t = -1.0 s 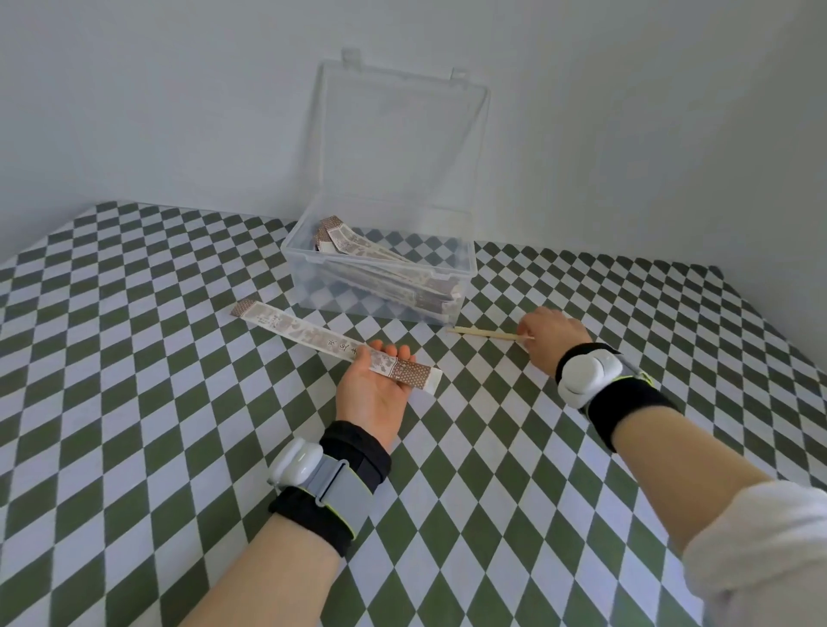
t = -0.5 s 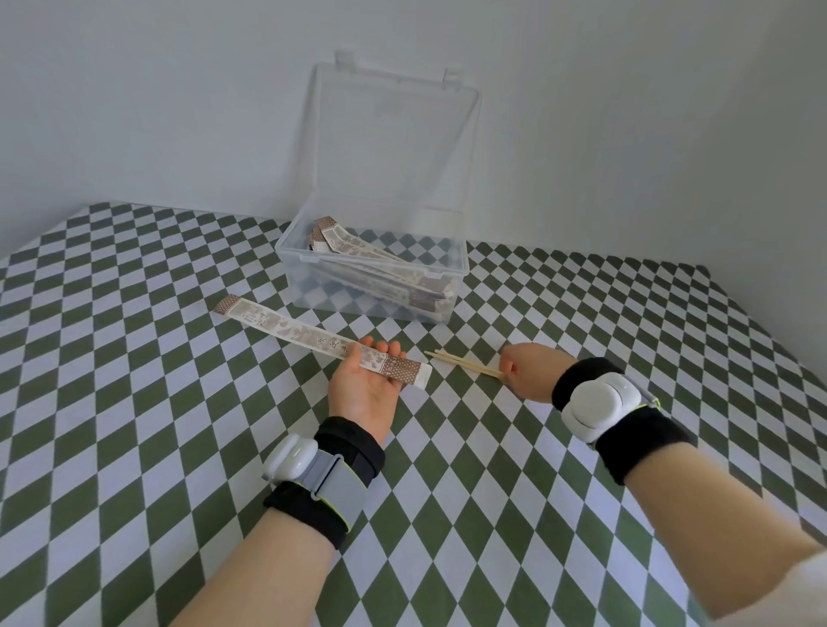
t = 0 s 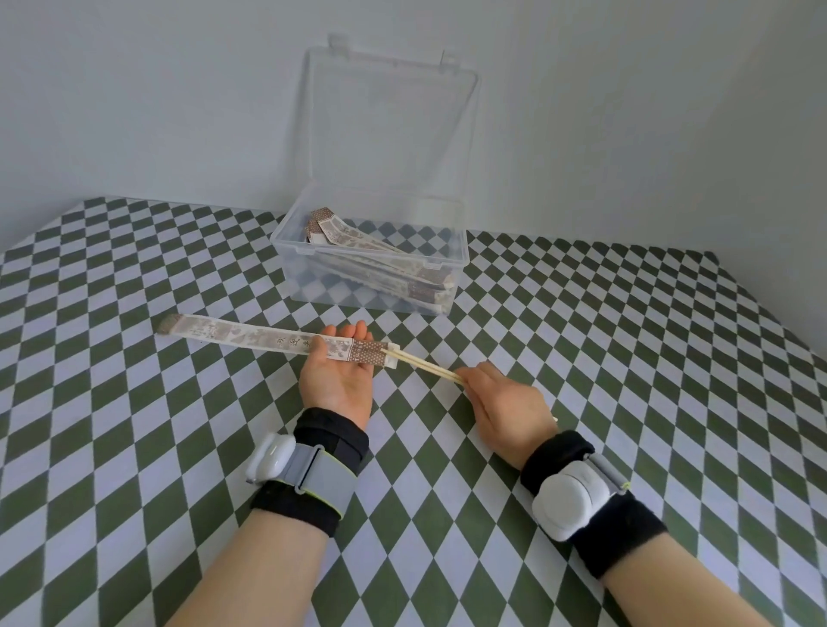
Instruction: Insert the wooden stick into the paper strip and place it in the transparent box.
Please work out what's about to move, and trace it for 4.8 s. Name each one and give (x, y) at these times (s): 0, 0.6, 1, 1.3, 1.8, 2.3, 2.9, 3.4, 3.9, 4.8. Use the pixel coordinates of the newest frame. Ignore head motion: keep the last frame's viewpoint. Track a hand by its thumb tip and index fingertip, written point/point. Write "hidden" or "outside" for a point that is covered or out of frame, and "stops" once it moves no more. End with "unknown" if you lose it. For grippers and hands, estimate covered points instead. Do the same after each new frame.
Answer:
patterned paper chopstick sleeve: (274, 340) (261, 330) (267, 324) (318, 315) (305, 321) (323, 321) (346, 322) (373, 328) (377, 328) (384, 251)
wooden chopsticks: (467, 381) (466, 383) (458, 388) (449, 377) (436, 356) (415, 351) (385, 336) hidden hidden hidden
left hand: (323, 332)/(341, 326) (317, 325)/(333, 320) (326, 323)/(342, 319) (379, 330)/(391, 327) (378, 327)/(375, 319) (370, 322)/(369, 311) (376, 320)/(382, 310) (402, 330)/(409, 325) (416, 342)/(422, 337) (360, 325)/(392, 329)
right hand: (465, 380)/(449, 365) (464, 388)/(452, 379) (457, 393)/(438, 373) (460, 398)/(448, 377) (476, 365)/(470, 370) (483, 367)/(475, 369) (474, 367)/(458, 380) (469, 372)/(462, 377) (462, 377)/(455, 376) (425, 256)/(418, 263)

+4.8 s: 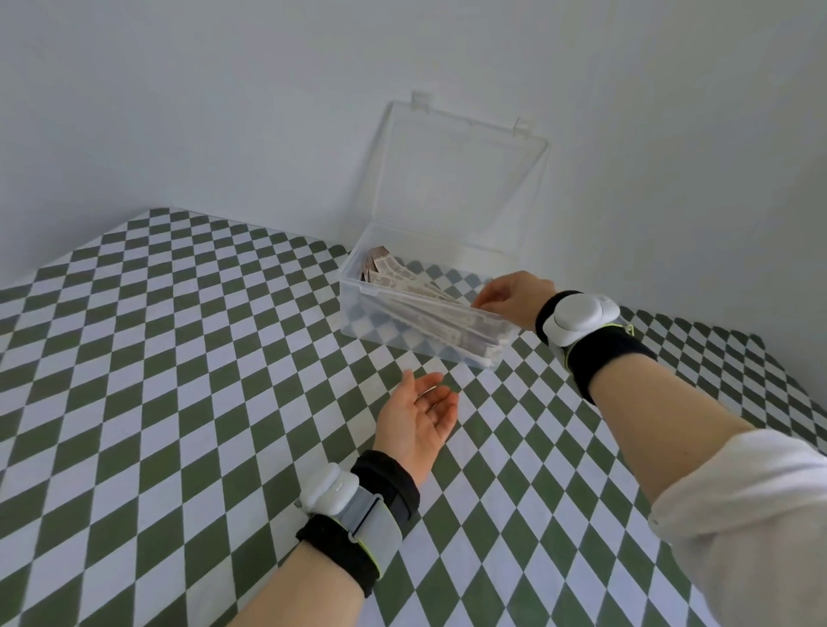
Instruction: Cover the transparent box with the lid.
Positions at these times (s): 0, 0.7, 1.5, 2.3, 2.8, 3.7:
transparent box with hinged lid: (430, 288) (430, 288) (431, 283) (427, 294) (428, 292) (442, 266)
left hand: (412, 370)/(444, 379) (371, 305)/(398, 308) (352, 181)/(369, 192) (370, 262)/(377, 246) (376, 297)/(376, 251) (402, 276)/(396, 236)
right hand: (480, 307)/(473, 314) (516, 252)/(494, 276) (544, 216)/(518, 222) (479, 328)/(500, 279) (483, 325)/(506, 280) (496, 298)/(507, 261)

